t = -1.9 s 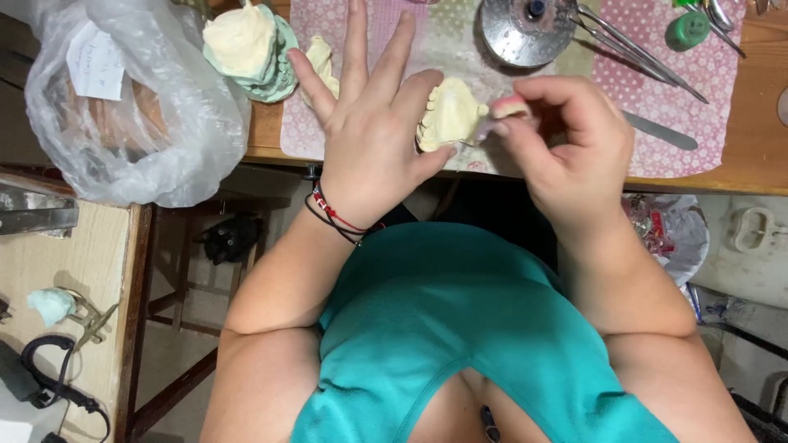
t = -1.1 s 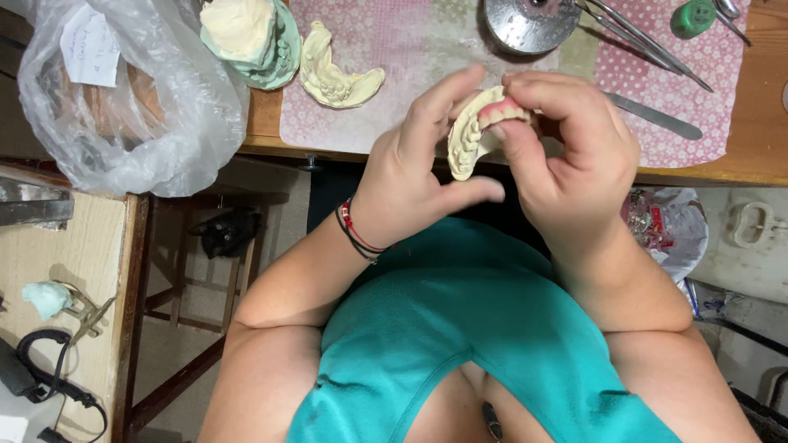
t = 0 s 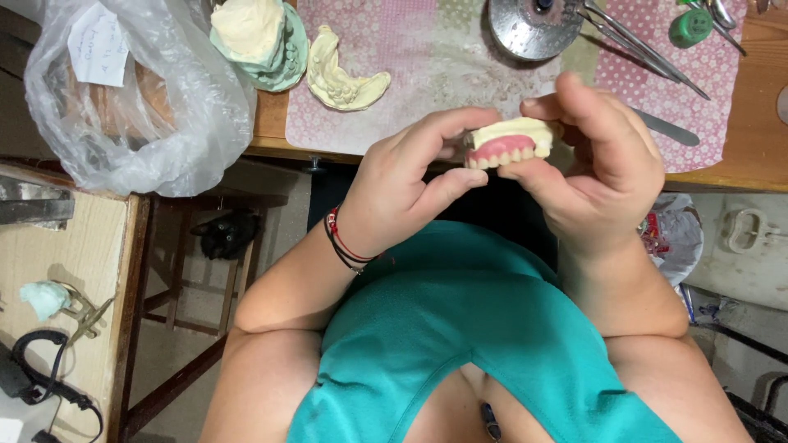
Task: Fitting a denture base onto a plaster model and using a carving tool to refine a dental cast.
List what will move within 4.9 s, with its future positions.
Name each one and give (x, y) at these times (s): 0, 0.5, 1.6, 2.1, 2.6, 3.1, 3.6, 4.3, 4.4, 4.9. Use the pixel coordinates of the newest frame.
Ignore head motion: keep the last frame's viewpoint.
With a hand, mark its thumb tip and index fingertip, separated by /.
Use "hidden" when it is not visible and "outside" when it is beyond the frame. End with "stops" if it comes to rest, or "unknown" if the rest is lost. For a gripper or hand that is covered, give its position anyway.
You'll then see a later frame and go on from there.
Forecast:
pink partial denture: (501, 151) (455, 144) (456, 148) (447, 141) (445, 163) (450, 173) (472, 171) (474, 188) (480, 189) (486, 190)
upper jaw plaster model: (512, 135) (476, 133) (477, 135) (469, 133) (463, 152) (466, 161) (471, 152) (469, 158) (473, 161) (477, 167)
left hand: (483, 174)/(489, 119) (454, 145)/(436, 139) (457, 151)/(435, 139) (449, 146)/(438, 115) (444, 173)/(437, 140) (468, 163)/(446, 144) (471, 157)/(451, 130) (466, 182)/(446, 172) (468, 188)/(456, 179) (460, 190)/(461, 180)
right hand: (505, 172)/(569, 81) (495, 194)/(539, 90) (501, 189)/(549, 112) (488, 187)/(524, 110) (464, 197)/(491, 115) (468, 182)/(486, 140) (493, 173)/(512, 134) (466, 186)/(486, 135) (465, 188)/(483, 138) (462, 190)/(474, 140)

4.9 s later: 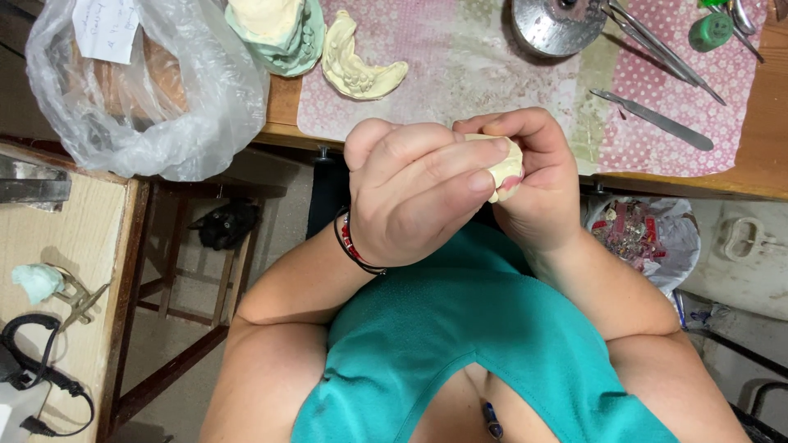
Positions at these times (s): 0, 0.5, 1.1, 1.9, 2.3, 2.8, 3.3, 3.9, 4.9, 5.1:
pink partial denture: (510, 185) (510, 185) (499, 157) (482, 139) (499, 116) (495, 127) stops
upper jaw plaster model: (502, 161) (503, 162) (456, 153) (449, 149) (483, 138) (487, 150) stops
left hand: (486, 184)/(491, 173) (488, 182)/(493, 171) (477, 167)/(436, 94) (465, 137)/(429, 69) (493, 178)/(485, 78) (454, 145)/(469, 103) stops
right hand: (483, 185)/(496, 135) (478, 183)/(496, 138) (475, 203)/(497, 155) (477, 195)/(505, 136) (522, 159)/(540, 96) (528, 164)/(529, 104) (522, 167)/(529, 107) stops

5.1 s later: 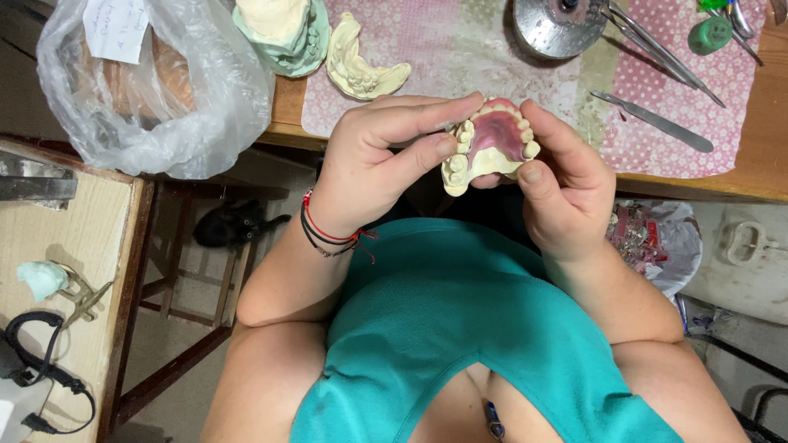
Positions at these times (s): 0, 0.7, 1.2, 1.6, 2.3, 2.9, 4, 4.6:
pink partial denture: (497, 128) (498, 129) (496, 128) (485, 125) (506, 175) (460, 90) (466, 82) (466, 82)
upper jaw plaster model: (488, 150) (488, 151) (486, 150) (490, 116) (513, 127) (563, 92) (145, 53) (151, 60)
left hand: (457, 143)/(476, 106) (458, 143)/(477, 106) (456, 144)/(477, 105) (486, 131)/(482, 102) (493, 160)/(512, 151) (451, 65)/(463, 61) (184, 74)/(84, 28) (116, 73)/(112, 63)
right hand: (523, 168)/(530, 110) (525, 170)/(530, 111) (521, 169)/(529, 110) (507, 161)/(530, 105) (554, 98)/(505, 106) (591, 114)/(597, 33) (216, 195)/(197, 172) (353, 66)/(366, 65)

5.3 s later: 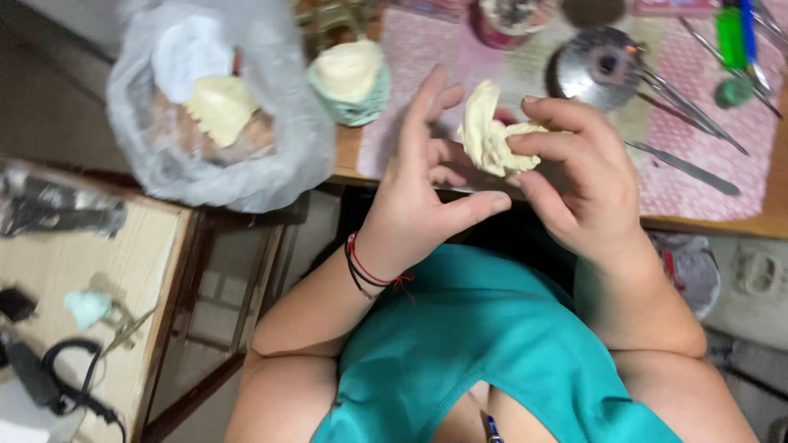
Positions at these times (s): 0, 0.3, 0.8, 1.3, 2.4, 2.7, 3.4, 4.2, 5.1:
horseshoe-shaped lower jaw plaster cast: (492, 138) (586, 156) (584, 162) (570, 157) (543, 162) (536, 159) (528, 163) (531, 162) (542, 166)
flat metal carving knife: (683, 167) (683, 167) (668, 164) (675, 182) (641, 197) (588, 186) (560, 169) (590, 167) (619, 171)
left hand: (505, 202)/(438, 74) (581, 202)/(580, 110) (565, 186)/(571, 133) (562, 197)/(557, 113) (513, 183)/(528, 99) (514, 194)/(519, 108) (513, 198)/(517, 119) (517, 198)/(516, 104) (547, 215)/(529, 120)
right hand: (520, 166)/(519, 140) (598, 197)/(651, 134) (712, 183)/(699, 172) (713, 207)/(698, 184) (657, 198)/(637, 185) (560, 207)/(643, 208) (532, 198)/(631, 186) (606, 169)/(627, 166) (562, 189)/(596, 154)

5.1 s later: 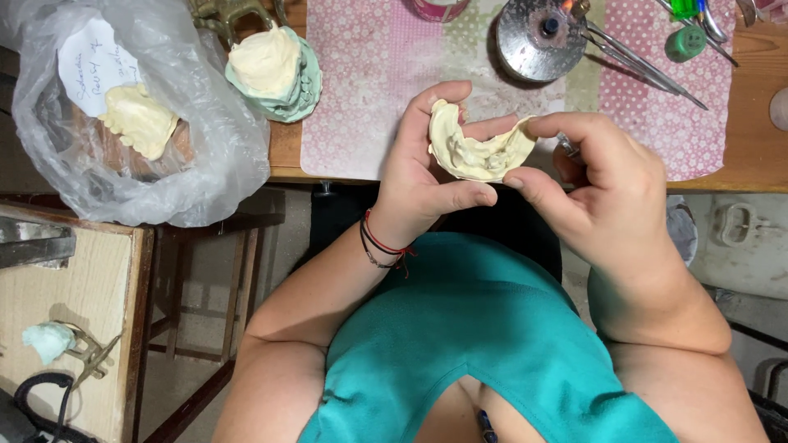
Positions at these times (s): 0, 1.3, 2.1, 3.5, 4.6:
flat metal carving knife: (566, 144) (529, 157) (533, 165) (537, 170) (537, 172)
left hand: (491, 200)/(465, 99) (491, 196)/(480, 112) (503, 205)/(483, 123) (506, 204)/(484, 128) (499, 204)/(487, 129)
right hand: (507, 170)/(538, 129) (517, 171)/(601, 165) (521, 176)/(598, 165) (518, 176)/(598, 172) (514, 191)/(618, 178)

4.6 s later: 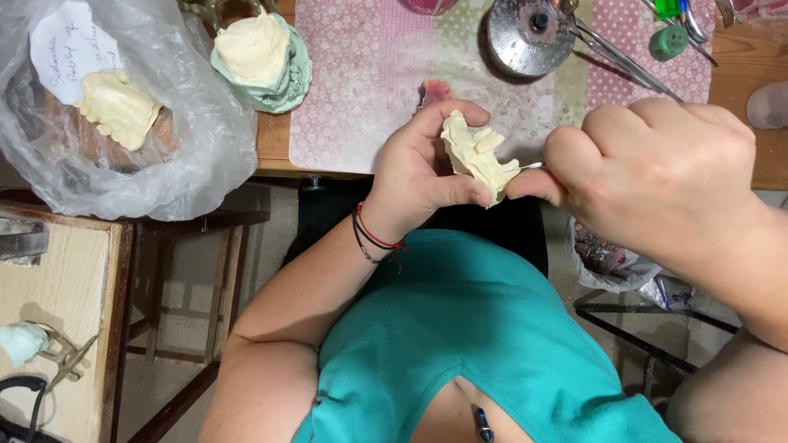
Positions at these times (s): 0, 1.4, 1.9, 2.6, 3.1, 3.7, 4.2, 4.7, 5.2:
horseshoe-shaped lower jaw plaster cast: (477, 156) (439, 121) (393, 98) (401, 107) (466, 139) (474, 138) (465, 144) (465, 150) (469, 153)
flat metal carving knife: (529, 166) (622, 130) (460, 272) (488, 240) (579, 154) (558, 126) (516, 157) (512, 153) (505, 153)
left hand: (492, 198)/(479, 122) (461, 159)/(423, 88) (419, 133)/(370, 58) (427, 144)/(384, 71) (466, 170)/(461, 117) (492, 173)/(473, 78) (489, 176)/(456, 104) (491, 176)/(453, 118) (487, 163)/(466, 128)
right hand: (507, 185)/(608, 172) (601, 127)/(605, 129) (457, 266)/(471, 252) (484, 243)/(486, 238) (540, 164)/(555, 112) (556, 141)/(545, 94) (513, 162)/(516, 168) (494, 163)/(521, 161) (494, 159)/(531, 175)

